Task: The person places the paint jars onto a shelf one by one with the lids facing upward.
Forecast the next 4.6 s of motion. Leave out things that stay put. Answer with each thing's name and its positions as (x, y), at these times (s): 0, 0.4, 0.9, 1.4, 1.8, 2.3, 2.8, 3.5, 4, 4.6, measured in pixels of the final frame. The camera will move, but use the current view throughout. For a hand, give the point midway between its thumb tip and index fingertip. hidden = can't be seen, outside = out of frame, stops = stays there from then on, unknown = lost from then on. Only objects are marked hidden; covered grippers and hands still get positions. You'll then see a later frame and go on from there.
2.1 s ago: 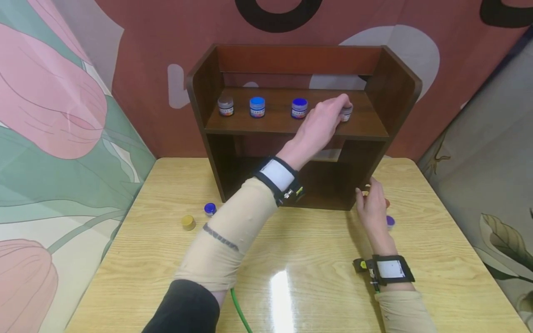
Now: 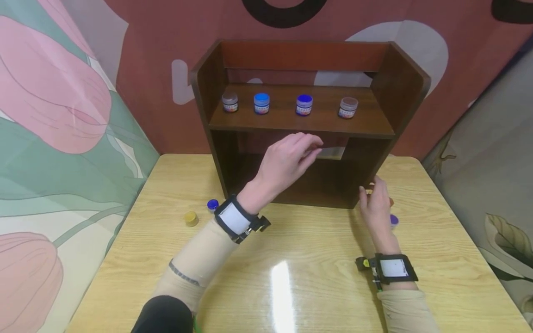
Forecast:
paint jar with dark blue lid: (213, 205) (213, 205) (213, 205) (213, 205) (215, 206) (216, 206) (223, 205) (227, 209) (228, 209) (235, 204)
left hand: (323, 148) (292, 169) (249, 191) (218, 202) (219, 207) (220, 208) (231, 207) (232, 208) (231, 212) (239, 206)

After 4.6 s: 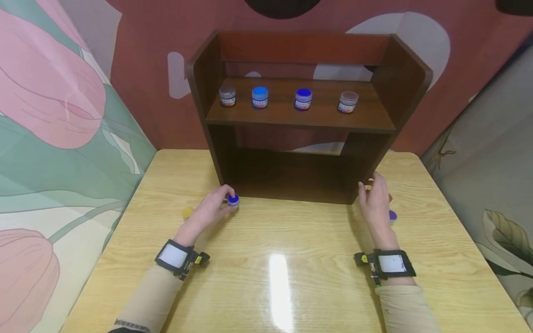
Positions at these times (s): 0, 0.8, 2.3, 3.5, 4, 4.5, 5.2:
paint jar with dark blue lid: (233, 201) (238, 186) (273, 173) (304, 165) (322, 153) (337, 143) (349, 130)
left hand: (237, 203) (242, 189) (278, 177) (308, 169) (326, 157) (339, 146) (352, 132)

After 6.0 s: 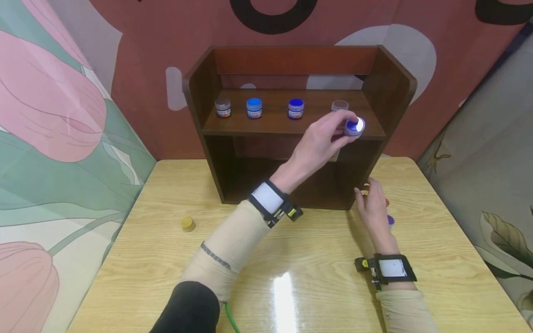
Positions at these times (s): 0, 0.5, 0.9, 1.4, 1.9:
paint jar with dark blue lid: (354, 127) (361, 122) (369, 119) (374, 116) (376, 113)
left hand: (358, 129) (367, 124) (375, 120) (379, 116) (380, 112)

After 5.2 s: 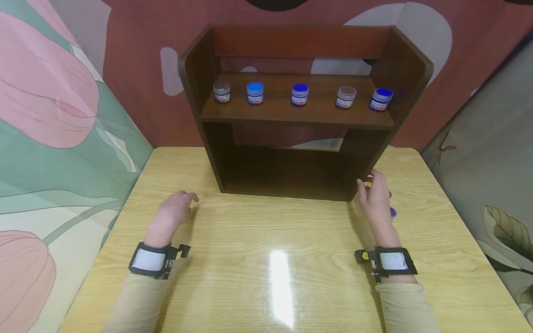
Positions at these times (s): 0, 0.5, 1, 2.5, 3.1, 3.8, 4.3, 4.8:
paint jar with yellow lid: hidden (195, 211) (235, 211) (259, 214) (258, 208) (257, 192) (255, 188) (252, 180)
left hand: (195, 208) (198, 213) (239, 213) (263, 217) (263, 210) (263, 195) (261, 188) (256, 179)

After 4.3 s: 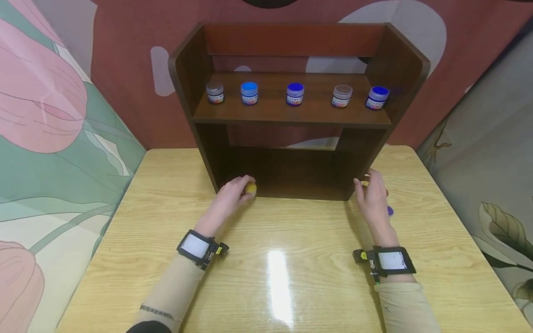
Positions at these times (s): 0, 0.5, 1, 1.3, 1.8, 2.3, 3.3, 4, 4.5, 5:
paint jar with yellow lid: (251, 190) (248, 182) hidden hidden hidden hidden hidden hidden hidden (229, 167)
left hand: (257, 189) (252, 181) (240, 173) (239, 169) (235, 171) (235, 170) (234, 169) (238, 161) (238, 151) (202, 149)

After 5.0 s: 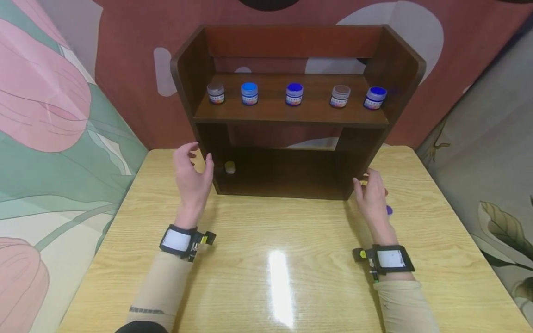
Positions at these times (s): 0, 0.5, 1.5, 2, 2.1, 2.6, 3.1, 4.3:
paint jar with purple lid: (389, 211) (389, 211) (389, 211) (389, 211) (389, 211) (382, 211) (381, 211) (357, 204)
left hand: (203, 149) (210, 156) (216, 164) stops
right hand: (362, 174) (361, 174) (361, 174) (377, 186) (380, 189) (383, 207) (380, 212) (359, 203)

